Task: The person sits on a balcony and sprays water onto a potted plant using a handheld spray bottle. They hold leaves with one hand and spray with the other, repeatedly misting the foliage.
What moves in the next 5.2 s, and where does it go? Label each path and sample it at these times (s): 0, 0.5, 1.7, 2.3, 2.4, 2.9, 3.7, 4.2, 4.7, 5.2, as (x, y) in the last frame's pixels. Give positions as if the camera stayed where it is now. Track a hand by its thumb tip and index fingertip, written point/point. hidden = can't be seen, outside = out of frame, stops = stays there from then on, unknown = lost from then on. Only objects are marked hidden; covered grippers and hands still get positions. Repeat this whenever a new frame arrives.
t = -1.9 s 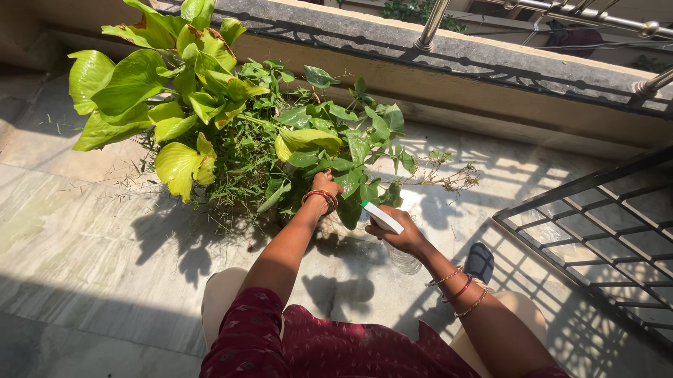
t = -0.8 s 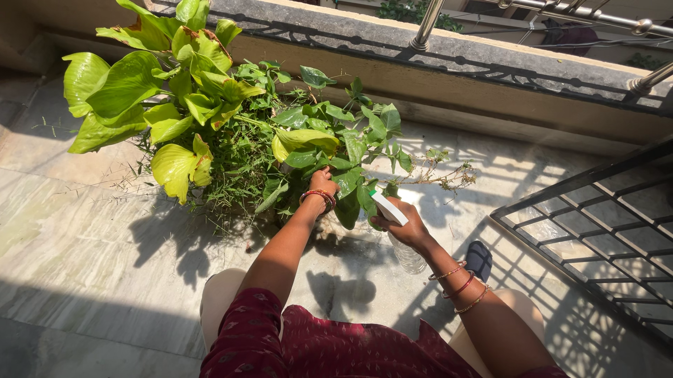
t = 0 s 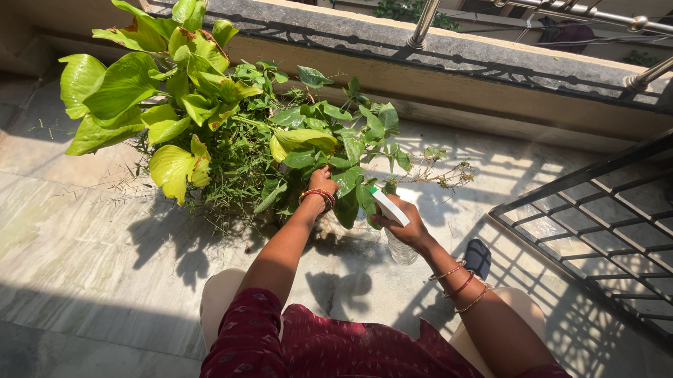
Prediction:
left hand: (339, 187)/(327, 166) (340, 186)/(328, 166) (344, 180)/(338, 163) (368, 181)/(376, 181) (367, 201)/(376, 205) (347, 193)/(356, 183) (342, 181)/(338, 164) (344, 181)/(333, 168) (344, 181)/(330, 166) (345, 178)/(340, 159)
right hand: (369, 218)/(379, 214) (366, 225)/(375, 222) (374, 220)/(381, 214) (385, 212)/(389, 205) (386, 212)/(391, 205) (380, 215)/(388, 208) (369, 227)/(377, 221) (366, 231)/(375, 226) (374, 218)/(384, 216) (369, 226)/(377, 222)

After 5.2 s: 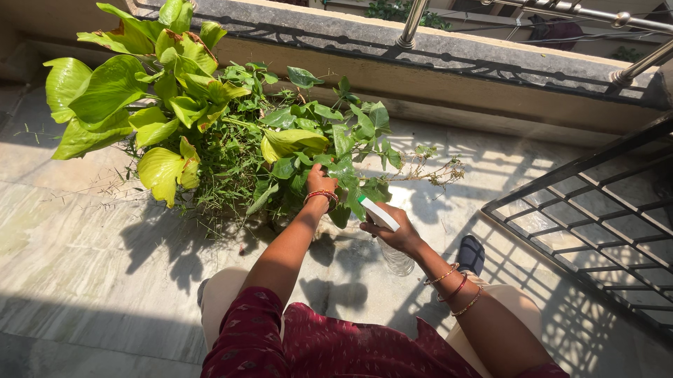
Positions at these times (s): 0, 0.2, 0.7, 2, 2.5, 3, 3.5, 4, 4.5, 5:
clear spray bottle with white and green nozzle: (390, 235) (389, 233) (389, 234) (387, 229) (388, 229) (389, 235) (390, 237) (393, 231) (397, 228) (397, 221)
left hand: (337, 179)/(332, 160) (337, 183)/(340, 167) (347, 182)/(341, 165) (339, 165)/(333, 170) (333, 162)/(331, 170) (331, 160)/(329, 168) (328, 157)/(326, 166) (328, 157)/(327, 165) (328, 157)/(326, 166) (344, 167)/(340, 176)
right hand: (361, 227)/(370, 223) (361, 226)/(370, 222) (359, 226)/(368, 221) (362, 221)/(369, 217) (361, 222)/(369, 220) (359, 227)/(369, 224) (361, 229)/(371, 227) (365, 222)/(376, 219) (371, 214)/(378, 211) (374, 206)/(381, 203)

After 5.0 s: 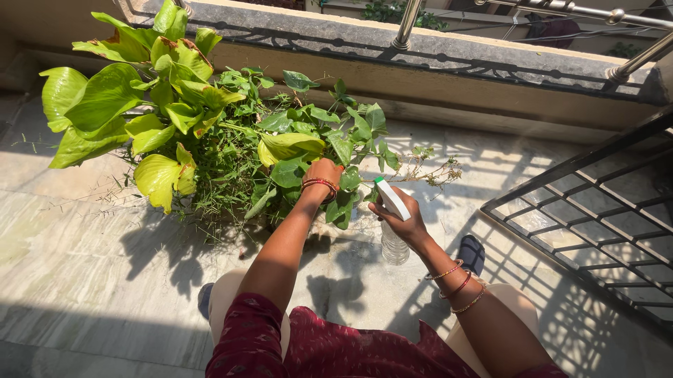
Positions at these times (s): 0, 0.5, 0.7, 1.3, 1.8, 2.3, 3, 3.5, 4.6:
clear spray bottle with white and green nozzle: (393, 222) (391, 216) (387, 216) (380, 219) (380, 219) (381, 218) (383, 218) (386, 219) (442, 195)
left hand: (340, 168)/(336, 178) (342, 161)/(341, 149) (339, 166)/(338, 153) (334, 161)/(336, 151) (334, 161)/(336, 151) (334, 161)/(336, 150) (336, 160)/(337, 150) (337, 160)/(338, 149) (399, 177)/(396, 159)
right hand: (370, 208)/(377, 204) (368, 204)/(373, 199) (363, 203)/(370, 201) (354, 211)/(363, 208) (354, 208)/(363, 206) (358, 206)/(366, 205) (359, 206)/(367, 204) (361, 207)/(368, 205) (425, 176)/(434, 174)

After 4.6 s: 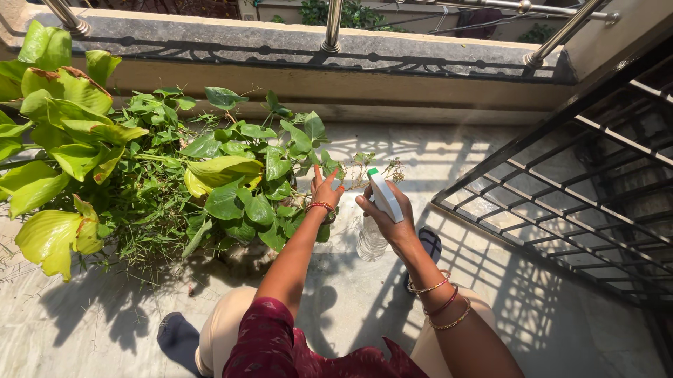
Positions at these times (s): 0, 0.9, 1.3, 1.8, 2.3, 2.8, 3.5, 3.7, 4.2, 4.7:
clear spray bottle with white and green nozzle: (377, 216) (345, 242) (339, 244) (332, 248) (330, 257) (326, 261) (327, 260) (334, 262) stops
left hand: (343, 190)/(337, 170) (282, 189)/(276, 179) (263, 206)/(267, 190) (268, 194)/(270, 181) (284, 196)/(276, 174) (280, 199)/(283, 183) (283, 196)/(274, 172) stops
right hand: (357, 199)/(367, 195) (320, 228)/(328, 219) (314, 234)/(321, 223) (305, 237)/(313, 229) (299, 249)/(308, 244) (298, 254)/(307, 248) (299, 253)/(308, 247) (301, 254)/(311, 249) stops

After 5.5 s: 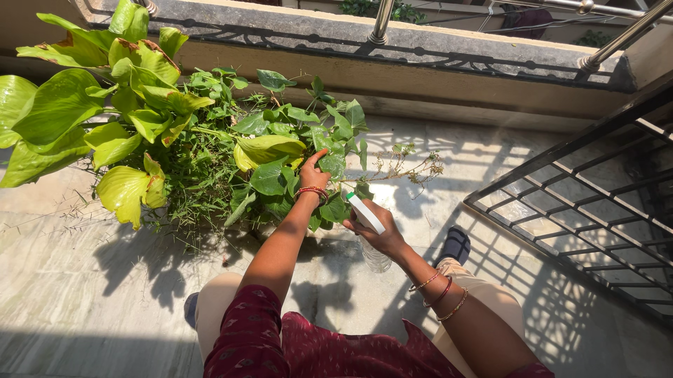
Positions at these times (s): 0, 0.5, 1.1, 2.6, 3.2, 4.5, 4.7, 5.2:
clear spray bottle with white and green nozzle: (373, 233) (375, 233) (377, 228) (384, 212) (380, 218) (359, 231) (361, 230) (365, 222)
left hand: (330, 175)/(326, 149) (332, 175)/(328, 149) (333, 176)/(331, 152) (335, 154)/(329, 139) (319, 162)/(315, 163) (300, 143)/(298, 151) stops
right hand: (345, 224)/(355, 218) (346, 221)/(357, 218) (352, 215)/(359, 211) (360, 196)/(371, 197) (353, 202)/(362, 199) (331, 224)/(342, 222) (332, 221)/(343, 220) (337, 212)/(348, 210)

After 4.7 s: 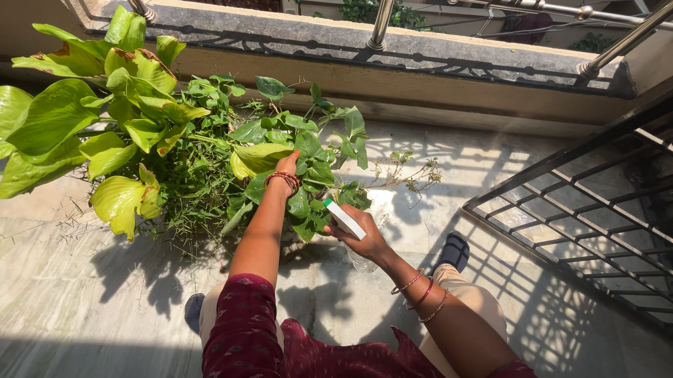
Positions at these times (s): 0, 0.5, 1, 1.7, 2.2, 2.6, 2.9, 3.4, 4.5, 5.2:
clear spray bottle with white and green nozzle: (353, 238) (357, 230) (361, 229) (362, 227) (366, 228) (366, 228) (366, 229) (387, 218) (368, 227) (369, 235)
left hand: (296, 150)/(295, 157) (296, 151)/(296, 154) (302, 154)/(301, 157) (303, 154)/(301, 157) (303, 153)/(302, 155) (305, 154)/(306, 156) (309, 150)/(308, 154) (332, 159)/(329, 162) (304, 158)/(295, 156) (307, 159)/(298, 155)
right hand: (324, 230)/(335, 228) (329, 221)/(341, 219) (333, 216)/(345, 217) (334, 215)/(345, 213) (339, 213)/(349, 214) (338, 215)/(349, 214) (339, 219)/(351, 217) (361, 202)/(373, 202) (339, 215)/(351, 213) (338, 225)/(351, 223)

